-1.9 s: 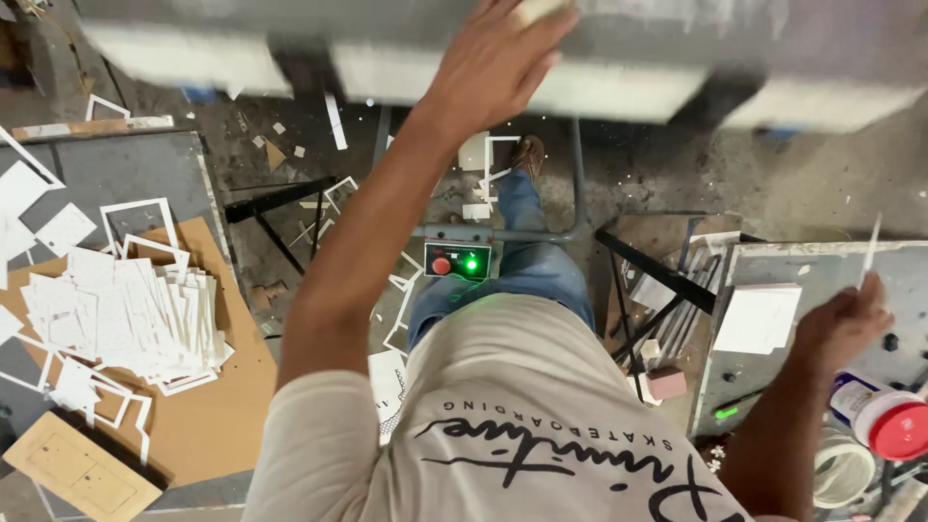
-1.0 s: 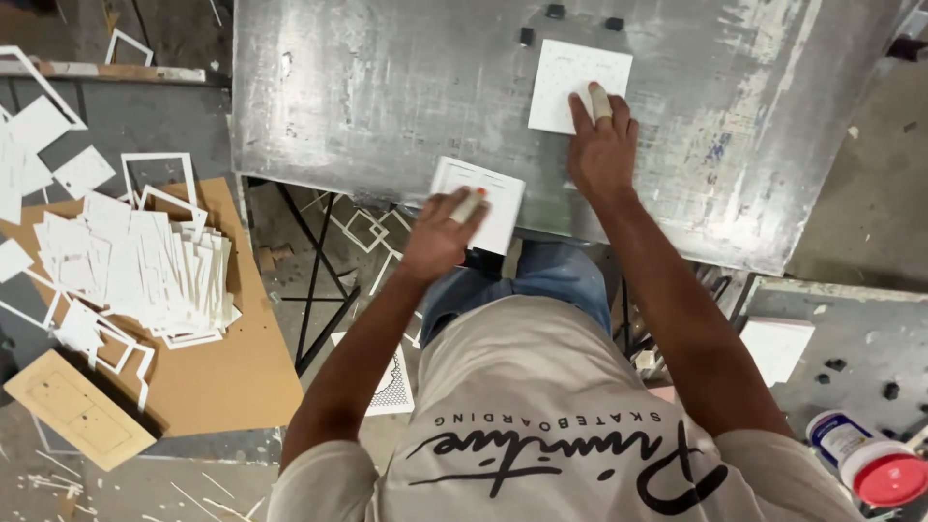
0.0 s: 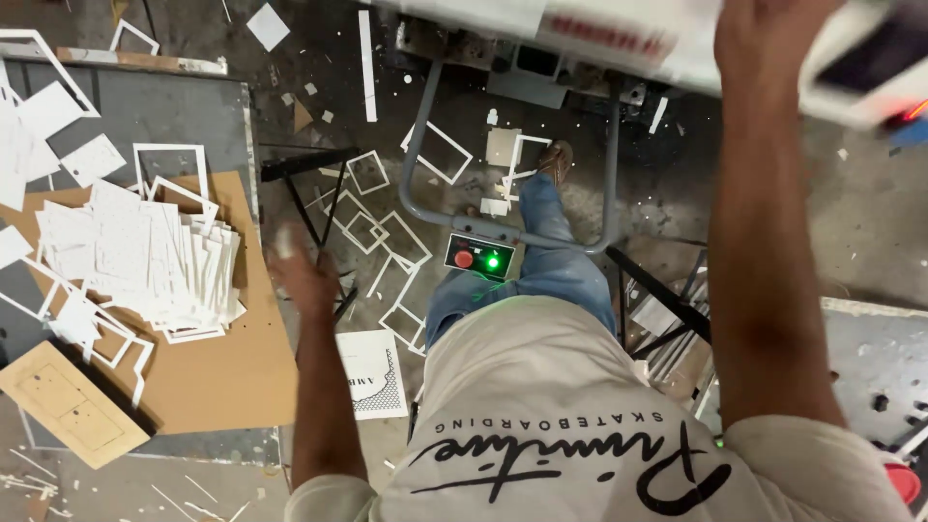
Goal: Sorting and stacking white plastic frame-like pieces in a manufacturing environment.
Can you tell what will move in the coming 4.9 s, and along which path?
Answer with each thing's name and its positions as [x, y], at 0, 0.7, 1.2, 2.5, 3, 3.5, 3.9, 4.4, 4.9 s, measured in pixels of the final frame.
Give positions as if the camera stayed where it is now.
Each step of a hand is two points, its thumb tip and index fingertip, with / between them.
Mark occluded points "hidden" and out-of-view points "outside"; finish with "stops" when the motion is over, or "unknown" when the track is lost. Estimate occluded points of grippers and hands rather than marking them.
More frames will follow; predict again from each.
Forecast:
white square card: hidden hidden hidden [508, 201] [125, 208] [135, 235] hidden hidden hidden
white square card: hidden [786, 366] [773, 366] [609, 93] [589, 75] hidden hidden hidden hidden
white square card: hidden hidden hidden [782, 360] [782, 360] [782, 360] [782, 360] [791, 365] [858, 382]
left hand: [324, 251]/[295, 225] [403, 249]/[403, 225] [431, 233]/[435, 213] [489, 231]/[510, 201] [167, 236]/[123, 215] [315, 248]/[284, 223] [406, 269]/[408, 247] [414, 232]/[421, 209] [502, 197]/[512, 173]

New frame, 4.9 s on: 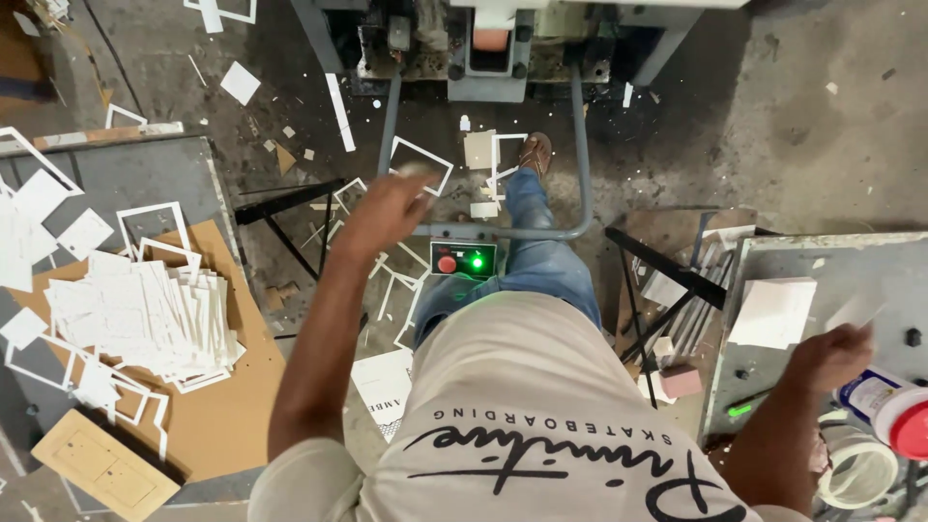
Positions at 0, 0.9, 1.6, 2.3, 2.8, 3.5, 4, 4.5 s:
white square card: hidden [496, 158] [95, 276] [104, 305] hidden hidden hidden hidden
white square card: [856, 316] [597, 89] [474, 67] hidden hidden hidden [512, 32] [493, 167]
white square card: [773, 312] [773, 312] [773, 312] [773, 312] [774, 317] [825, 311] [835, 201] [571, 99]
left hand: [429, 202]/[435, 177] [518, 223]/[503, 162] [121, 292]/[94, 288] [341, 288]/[322, 270] [370, 276]/[366, 254] [413, 231]/[414, 210] [552, 82]/[539, 27] [513, 238]/[498, 170]
right hand: [851, 333]/[865, 329] [614, 131]/[603, 101] [493, 120]/[489, 68] [639, 126]/[665, 95] [743, 320]/[769, 321] [829, 328]/[829, 330] [841, 247]/[840, 225] [595, 128]/[592, 106]

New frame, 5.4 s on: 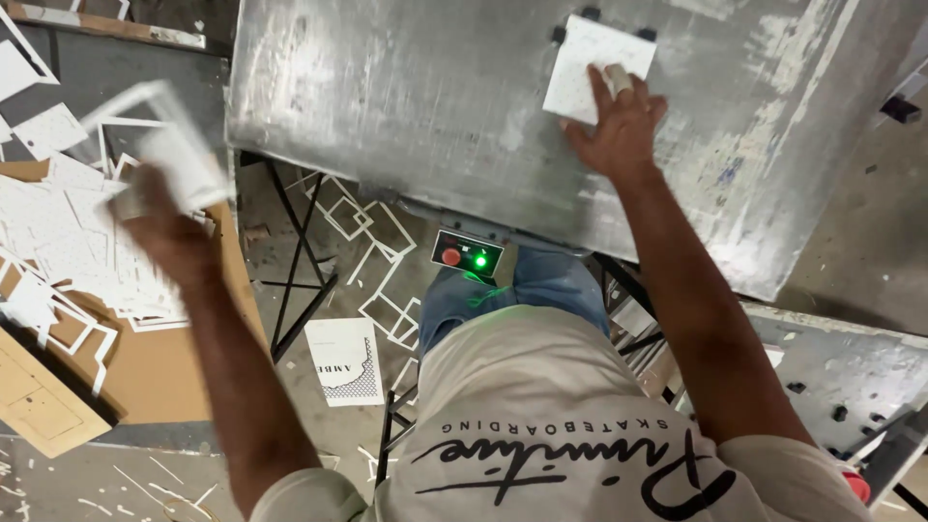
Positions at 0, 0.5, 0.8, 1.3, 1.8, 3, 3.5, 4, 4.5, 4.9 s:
white square card: [167, 152] [107, 230] hidden hidden hidden hidden hidden hidden hidden hidden
white square card: [599, 73] hidden hidden hidden hidden [527, 217] [133, 171] [116, 203] hidden hidden
white square card: [766, 373] [766, 373] [766, 373] [773, 371] [811, 374] [615, 96] [603, 77] hidden hidden hidden
left hand: [168, 190]/[155, 164] [190, 255]/[145, 245] [335, 247]/[333, 225] [413, 244]/[421, 228] [496, 214]/[504, 194] [504, 232]/[525, 217] [126, 195]/[109, 182] [207, 249]/[169, 228] [389, 254]/[396, 236] [402, 230]/[414, 215]
right hand: [567, 125]/[598, 68] [774, 1]/outside [687, 272]/[744, 256] [737, 372]/[764, 373] [802, 398]/[804, 401] [610, 141]/[606, 105] [583, 133]/[602, 78] unknown

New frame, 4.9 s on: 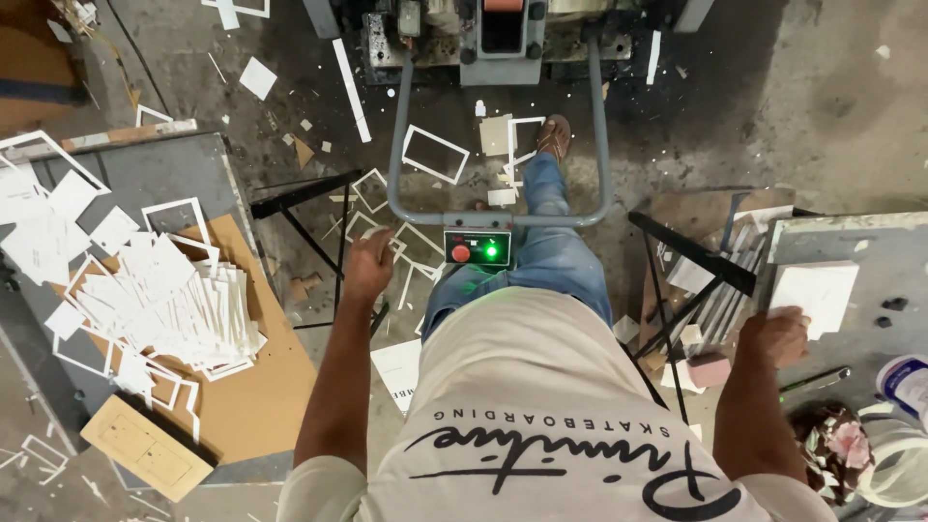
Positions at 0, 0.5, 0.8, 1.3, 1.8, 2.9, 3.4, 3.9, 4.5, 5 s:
white square card: hidden hidden outside [510, 181] [315, 190] hidden hidden hidden hidden hidden
white square card: [813, 299] outside [811, 208] [553, 84] [504, 51] hidden hidden hidden [520, 31] [474, 190]
white square card: hidden [792, 298] [792, 298] [792, 298] [792, 298] [792, 298] [801, 312] [876, 300] [655, 29] [503, 44]
left hand: [386, 247]/[393, 230] [472, 144]/[485, 116] [564, 53]/outside [522, 235]/[520, 184] [326, 234]/[318, 195] [394, 260]/[382, 238] [390, 242]/[382, 221] [433, 189]/[436, 161] [567, 113]/[542, 40] [478, 229]/[493, 200]
right hand: [775, 306]/[789, 316] [907, 305]/outside [916, 216]/outside [579, 127]/[562, 97] [528, 106]/[511, 66] [701, 215]/[767, 194] [774, 321]/[766, 330] [871, 321]/[874, 318] [669, 96]/[657, 65] [527, 100]/[505, 73]

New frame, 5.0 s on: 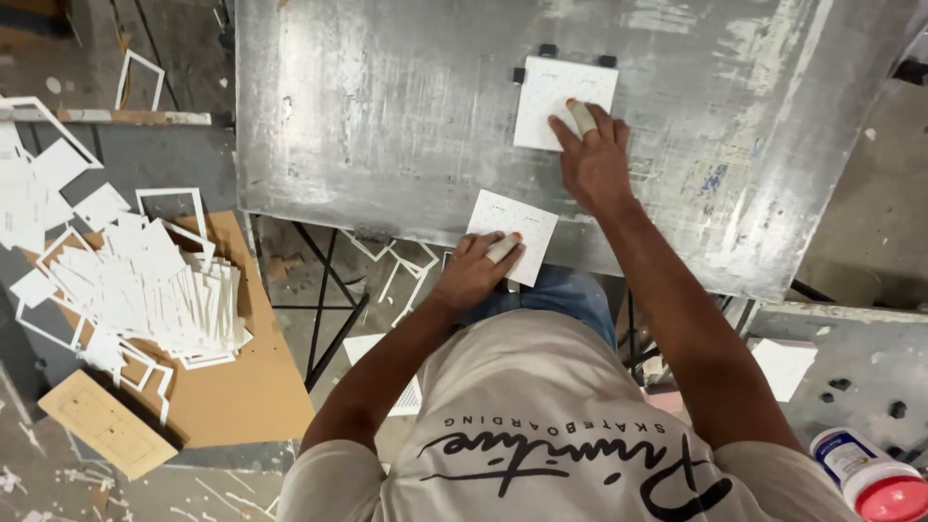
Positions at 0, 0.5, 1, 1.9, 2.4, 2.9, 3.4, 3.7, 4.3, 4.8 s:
white square card: [509, 236] [208, 222] hidden hidden hidden hidden hidden hidden hidden hidden
white square card: [566, 104] [554, 103] [570, 51] hidden hidden [619, 104] [554, 208] [502, 245] [136, 276] hidden
white square card: [783, 367] [783, 367] [785, 371] [789, 378] [837, 327] [918, 240] [636, 143] [571, 111] [569, 101] hidden
left hand: [502, 268]/[521, 243] [227, 253]/[212, 235] [287, 285]/[250, 265] [394, 274]/[394, 256] [447, 255]/[450, 235] [636, 132]/[632, 63] [566, 271]/[563, 202] [489, 265]/[507, 239] [186, 296]/[150, 290] [251, 285]/[224, 276]
right hand: [569, 151]/[553, 122] [540, 151]/[556, 101] [596, 48]/outside [752, 380]/[752, 383] [851, 403]/[863, 400] [909, 297]/[921, 268] [643, 178]/[634, 149] [579, 150]/[567, 124] [555, 145]/[575, 90] [706, 97]/[752, 62]

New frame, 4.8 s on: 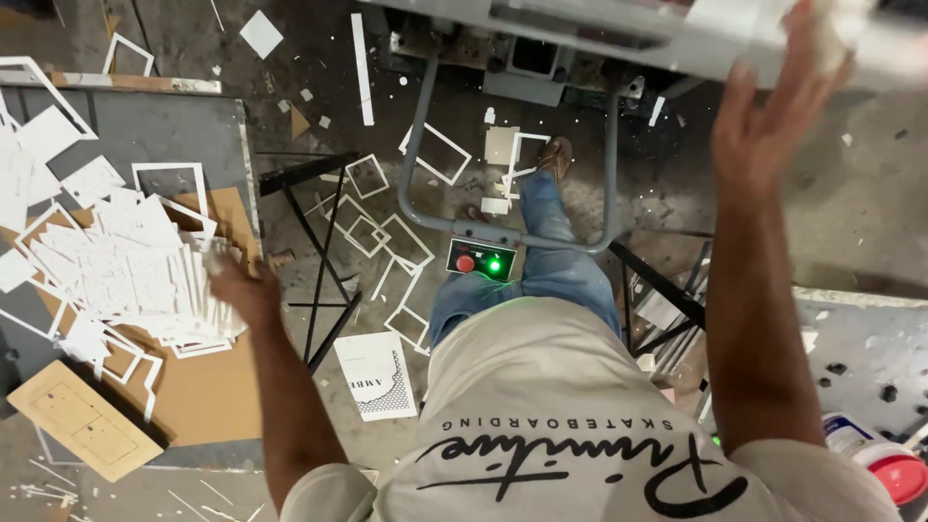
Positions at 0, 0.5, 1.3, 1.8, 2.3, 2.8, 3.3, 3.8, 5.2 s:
white square card: hidden hidden hidden [612, 71] [552, 206] [310, 184] [147, 255] hidden hidden
white square card: hidden [788, 358] [849, 281] [913, 201] [631, 100] [591, 73] [601, 16] hidden hidden
white square card: hidden hidden [795, 355] [795, 355] [795, 355] [795, 355] [795, 355] [795, 355] outside
left hand: [251, 259]/[225, 246] [400, 260]/[403, 238] [491, 197]/[497, 173] [627, 133]/[628, 64] [545, 250]/[568, 213] [319, 218]/[320, 190] [208, 286]/[152, 281] [322, 259]/[313, 235] [649, 37]/[637, 24]
right hand: [737, 63]/[787, 25] [738, 348]/[785, 366] [852, 383]/[861, 382] [901, 255]/[873, 257] [636, 140]/[627, 108] [596, 125]/[586, 85] [618, 31]/outside [718, 280]/[781, 275] [924, 260]/[923, 238]

